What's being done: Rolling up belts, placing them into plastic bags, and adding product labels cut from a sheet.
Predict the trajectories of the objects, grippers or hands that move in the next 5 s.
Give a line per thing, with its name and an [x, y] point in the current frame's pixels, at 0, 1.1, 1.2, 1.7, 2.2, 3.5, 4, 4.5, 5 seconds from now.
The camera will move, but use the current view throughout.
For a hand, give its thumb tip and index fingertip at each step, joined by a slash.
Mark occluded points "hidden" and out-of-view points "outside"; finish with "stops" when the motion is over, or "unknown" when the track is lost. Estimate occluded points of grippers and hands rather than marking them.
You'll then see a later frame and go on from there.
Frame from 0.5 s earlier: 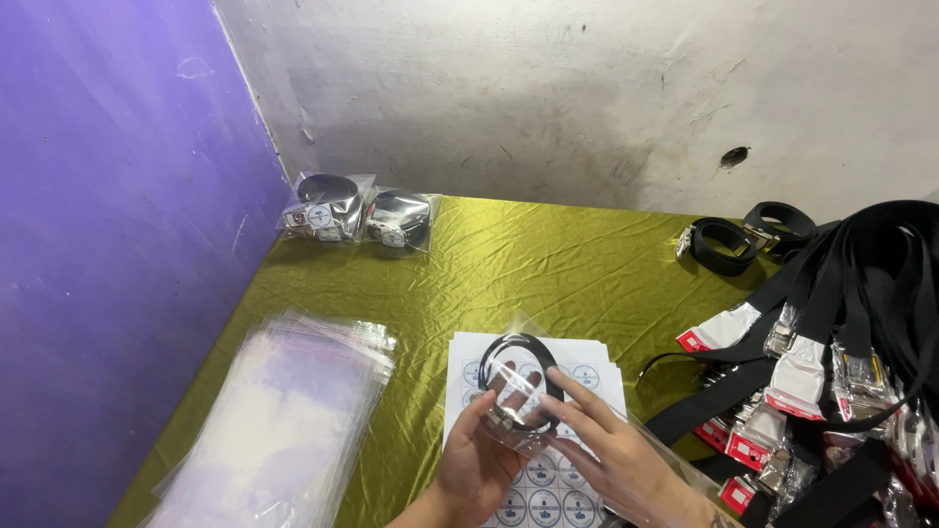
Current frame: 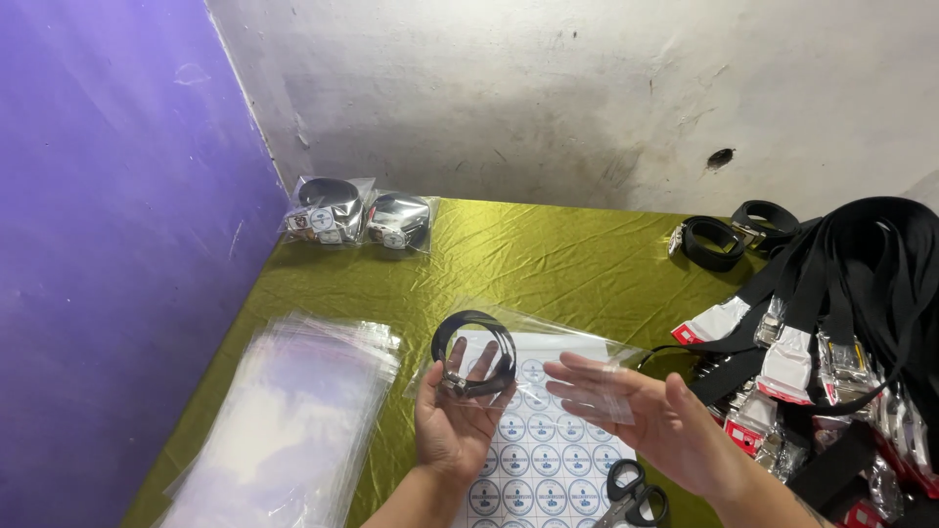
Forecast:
rolled black belt in clear plastic bag: [499, 361] [508, 309] stops
black-handled scissors: [627, 502] [627, 502] [627, 502] [608, 409] [622, 414] [573, 470] stops
small strip of round blue-printed labels: hidden outside outside [561, 453] [558, 428] [540, 409] [541, 414] stops
left hand: [435, 367]/[459, 341] [547, 502]/[542, 470] outside [529, 455]/[531, 447] [525, 443]/[531, 423] [525, 411]/[518, 423] [527, 416]/[519, 425] stops
right hand: [673, 372]/[567, 368] [652, 398]/[625, 378] [658, 463]/[612, 448] [630, 430]/[617, 412] [596, 437]/[604, 421] [574, 491]/[553, 500] stops

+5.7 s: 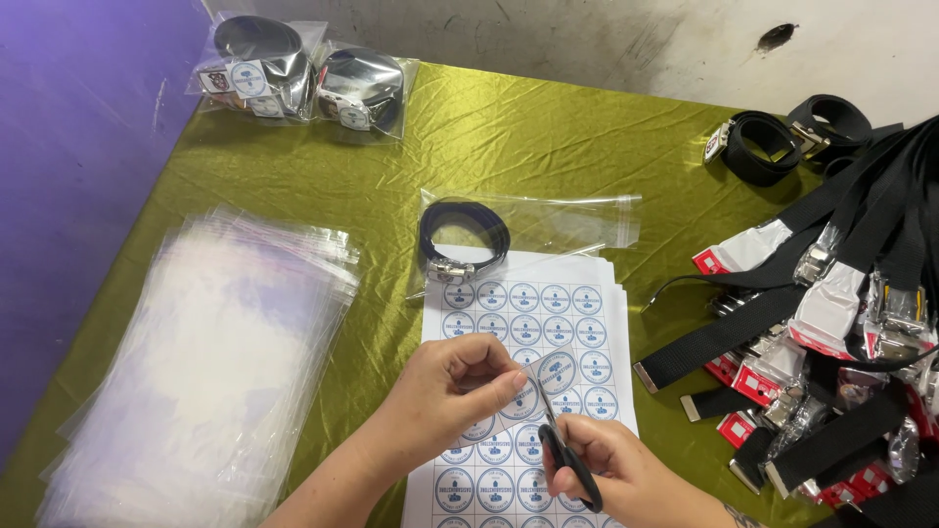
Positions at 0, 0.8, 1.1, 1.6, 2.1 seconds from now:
black-handled scissors: [560, 441] [555, 440] [556, 441] [559, 443] [588, 420]
left hand: [520, 387]/[515, 392] [513, 401]/[539, 388] [516, 411]/[547, 373] [522, 421]/[556, 386] [518, 409]/[549, 369]
right hand: [551, 474]/[553, 469] [546, 481]/[566, 471] [550, 480]/[563, 471] [548, 481]/[564, 471] [584, 439]/[589, 423]

